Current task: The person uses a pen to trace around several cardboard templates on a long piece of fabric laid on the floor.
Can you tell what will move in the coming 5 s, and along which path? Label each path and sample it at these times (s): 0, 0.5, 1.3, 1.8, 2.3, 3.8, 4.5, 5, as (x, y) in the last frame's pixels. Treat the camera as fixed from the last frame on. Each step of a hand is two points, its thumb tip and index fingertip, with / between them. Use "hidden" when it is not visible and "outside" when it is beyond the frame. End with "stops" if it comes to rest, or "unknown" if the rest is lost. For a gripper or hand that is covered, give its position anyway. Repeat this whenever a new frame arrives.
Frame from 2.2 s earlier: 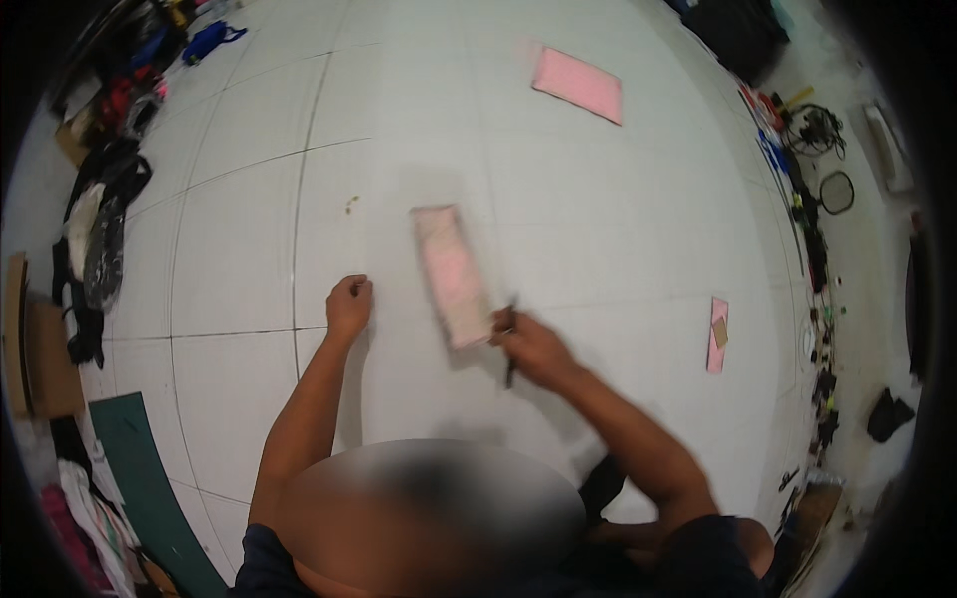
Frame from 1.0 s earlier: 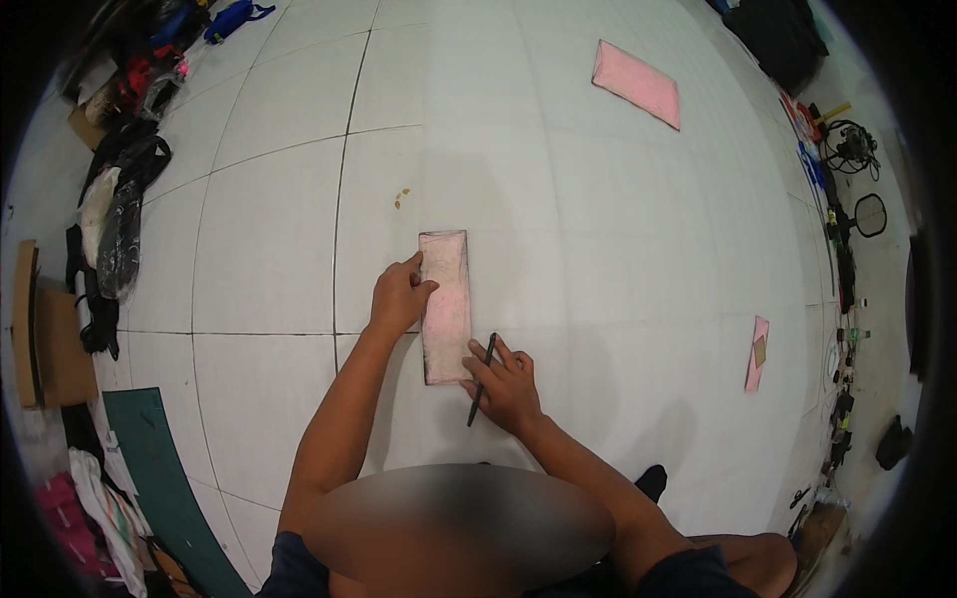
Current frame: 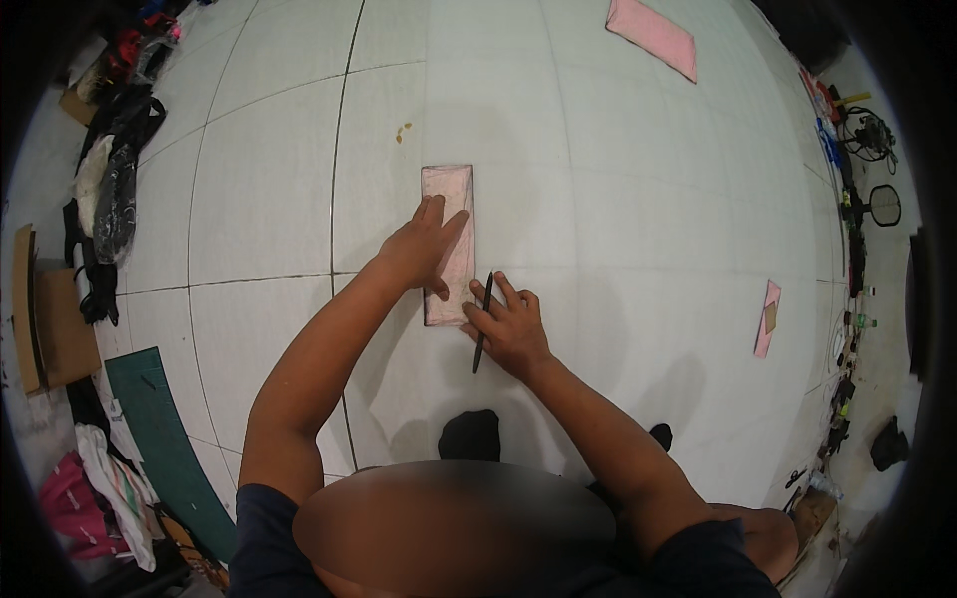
long pink rectangular cardboard template: (449, 245) (450, 243) (449, 244) (450, 243) (449, 247) (495, 242) stops
black pen: (483, 323) (521, 308) (460, 331) (530, 275) (497, 180) (527, 324) stops
left hand: (438, 294)/(460, 213) (439, 296)/(461, 210) (439, 297)/(462, 208) (438, 297)/(461, 206) (438, 300)/(457, 209) (483, 286)/(495, 206) (479, 292)/(497, 205) (476, 293)/(493, 204)
right hand: (468, 327)/(471, 307) (496, 306)/(495, 287) (443, 335)/(442, 325) (503, 275)/(505, 265) (482, 181)/(482, 169) (520, 319)/(516, 297) stops

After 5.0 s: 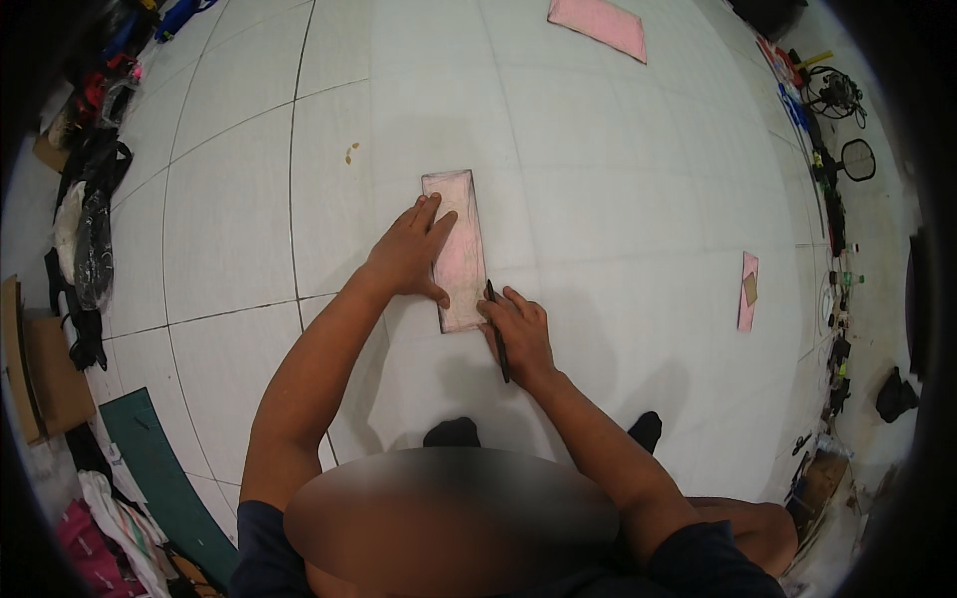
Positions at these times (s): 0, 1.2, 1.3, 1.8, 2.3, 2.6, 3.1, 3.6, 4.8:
long pink rectangular cardboard template: (456, 250) (455, 252) (456, 252) (455, 252) (454, 252) (455, 251) (511, 250) (505, 248) (504, 246)
black pen: (498, 332) (535, 316) (541, 272) (495, 179) (495, 345) (542, 338) (538, 327) (534, 328) (531, 326)
right hand: (485, 326)/(482, 305) (512, 313)/(508, 312) (517, 267)/(513, 261) (482, 181)/(481, 173) (498, 331)/(490, 318) (521, 339)/(523, 322) (522, 323)/(528, 299) (518, 323)/(524, 298) (513, 321)/(518, 297)

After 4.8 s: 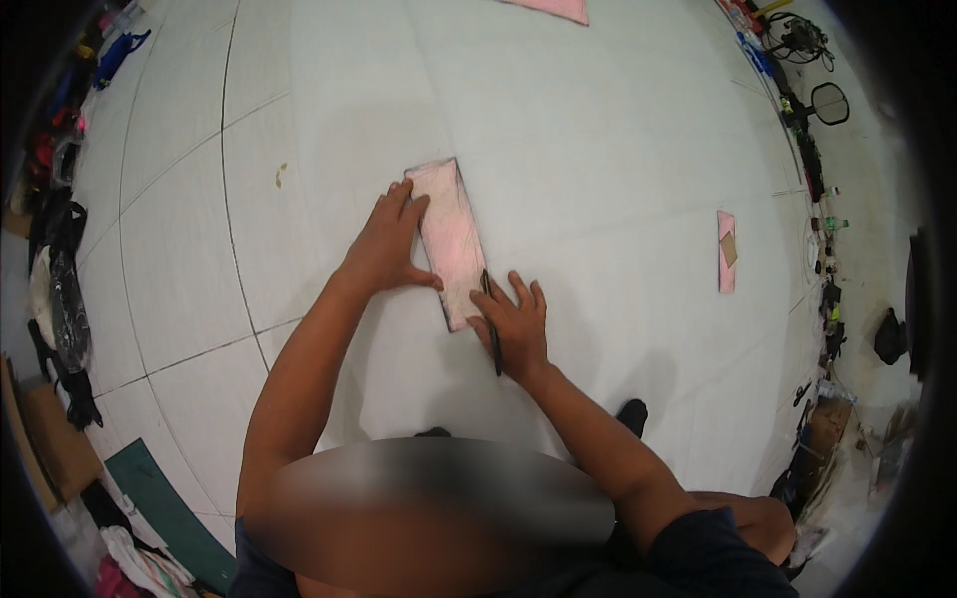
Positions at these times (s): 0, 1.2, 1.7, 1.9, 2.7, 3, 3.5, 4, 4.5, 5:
long pink rectangular cardboard template: (452, 244) (451, 243) (450, 244) (451, 244) (451, 244) (452, 245) (455, 246) (451, 246) (430, 266) (421, 279)
black pen: (492, 323) (498, 330) (548, 308) (537, 300) (551, 308) (505, 191) (483, 189) (525, 345) (665, 319) (552, 289)
left hand: (436, 286)/(426, 199) (433, 284)/(434, 201) (433, 285)/(433, 203) (434, 285)/(435, 202) (433, 287)/(434, 203) (434, 289)/(434, 203) (438, 288)/(438, 202) (432, 288)/(430, 202) (415, 300)/(404, 226) (388, 345)/(379, 279)
right hand: (473, 320)/(474, 294) (470, 335)/(468, 329) (519, 307)/(517, 303) (508, 306)/(506, 301) (520, 308)/(520, 298) (481, 190)/(482, 179) (472, 187)/(466, 171) (514, 341)/(502, 324) (627, 312)/(615, 290) (526, 270)/(508, 274)

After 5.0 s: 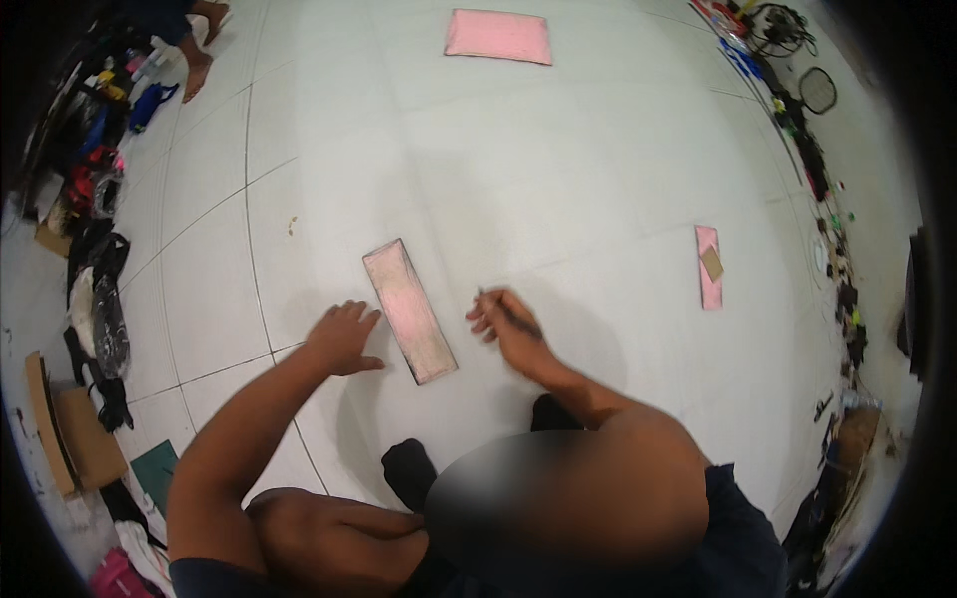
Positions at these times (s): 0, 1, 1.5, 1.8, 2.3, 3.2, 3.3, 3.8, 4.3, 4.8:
long pink rectangular cardboard template: (408, 311) (474, 277) stops
black pen: (511, 314) (508, 329) (508, 329) (513, 325) (511, 326) (508, 328) (509, 328) (529, 347) (507, 347) (548, 333)
left hand: (380, 366)/(374, 312) (454, 284)/(438, 233) (452, 284)/(438, 230) (454, 285)/(435, 229) (453, 296)/(436, 229) (454, 303)/(444, 230) (460, 309)/(445, 228) (457, 316)/(445, 228) stops
right hand: (484, 298)/(474, 303) (494, 336)/(486, 315) (492, 336)/(486, 312) (495, 336)/(489, 307) (492, 338)/(488, 310) (488, 338)/(489, 314) (490, 338)/(490, 314) (505, 348)/(497, 330) (485, 353)/(482, 345) (526, 333)/(527, 329)

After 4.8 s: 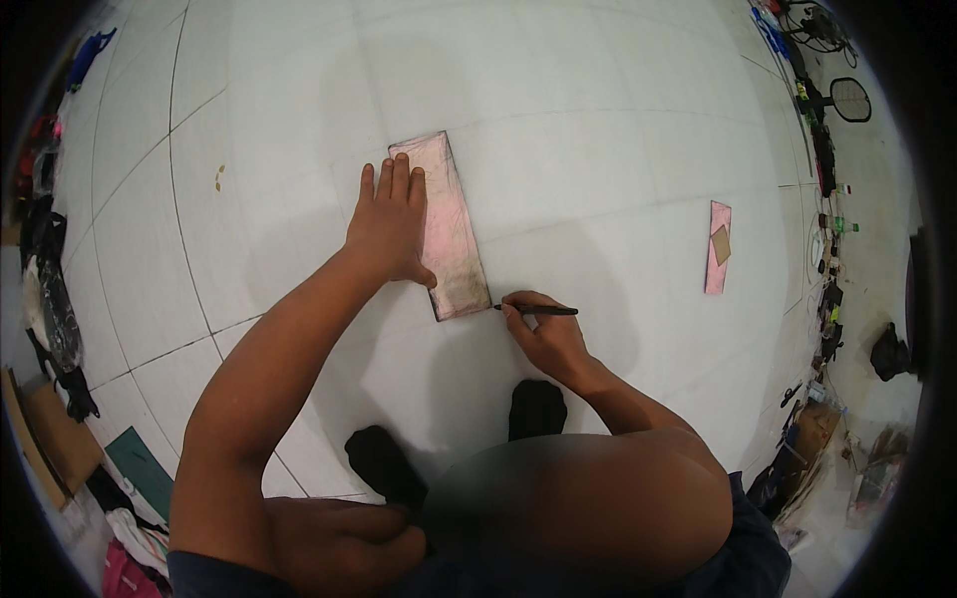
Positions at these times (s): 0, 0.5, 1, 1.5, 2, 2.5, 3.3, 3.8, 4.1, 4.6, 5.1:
long pink rectangular cardboard template: (440, 224) (440, 227) (438, 226) (434, 225) (460, 237) (484, 214) (489, 213) (485, 212) (488, 212) (498, 242) (499, 307)
black pen: (535, 309) (497, 149) (465, 186) (517, 343) (513, 312) (530, 293) (533, 292) (533, 288) (526, 287) (591, 291) (602, 249)
left hand: (422, 281)/(411, 172) (422, 285)/(411, 174) (421, 286)/(411, 173) (415, 286)/(405, 172) (445, 287)/(432, 181) (471, 242)/(456, 159) (468, 232)/(450, 158) (468, 232)/(441, 162) (493, 243)/(453, 191) (493, 238)/(488, 211) (485, 281)/(489, 262)
right hand: (509, 309)/(510, 301) (471, 148)/(470, 138) (467, 180)/(457, 164) (504, 332)/(498, 317) (494, 306)/(495, 284) (512, 284)/(513, 261) (516, 282)/(515, 260) (514, 282)/(520, 257) (501, 282)/(519, 258) (556, 264)/(568, 250) (561, 224)/(575, 221)

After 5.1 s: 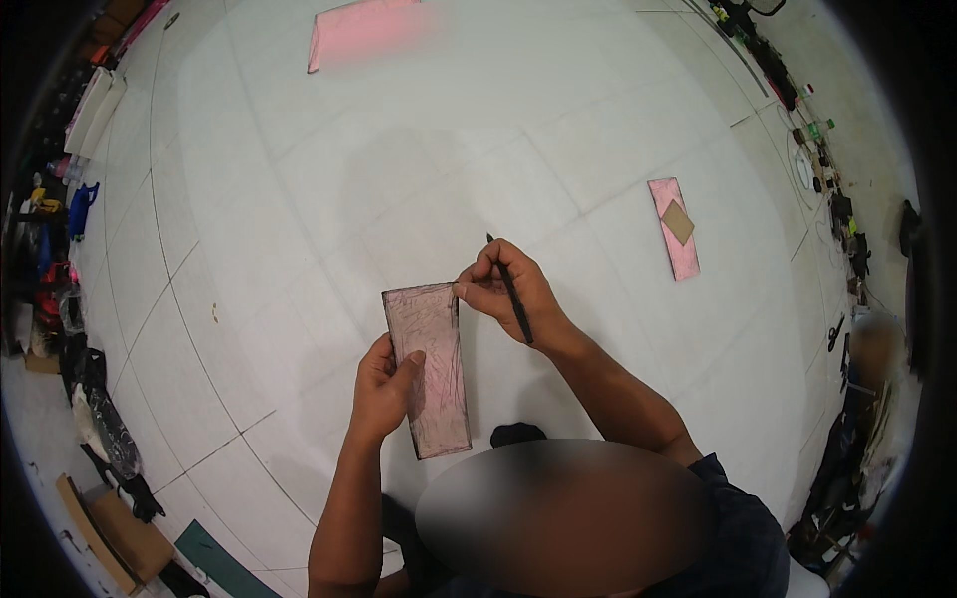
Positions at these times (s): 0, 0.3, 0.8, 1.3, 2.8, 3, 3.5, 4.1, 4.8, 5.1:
long pink rectangular cardboard template: (431, 372) (438, 381) (442, 379) (434, 290) (423, 284) (423, 285) (425, 284) (424, 282) (425, 283) hidden
black pen: (510, 290) (496, 298) (523, 302) (494, 330) (484, 350) (483, 351) (483, 350) (487, 345) (525, 346) (499, 367)
left hand: (418, 352)/(422, 333) (429, 366)/(427, 344) (424, 359)/(426, 342) (397, 289)/(363, 256) (421, 322)/(381, 243) (423, 323)/(388, 244) (435, 324)/(404, 244) (435, 326)/(406, 234) (435, 335)/(406, 234) unknown
right hand: (458, 284)/(475, 275) (457, 290)/(475, 281) (489, 289)/(505, 285) (468, 335)/(485, 321) (464, 346)/(462, 327) (467, 348)/(466, 330) (465, 347)/(466, 329) (466, 344)/(465, 326) (492, 344)/(487, 330) (472, 374)/(471, 362)

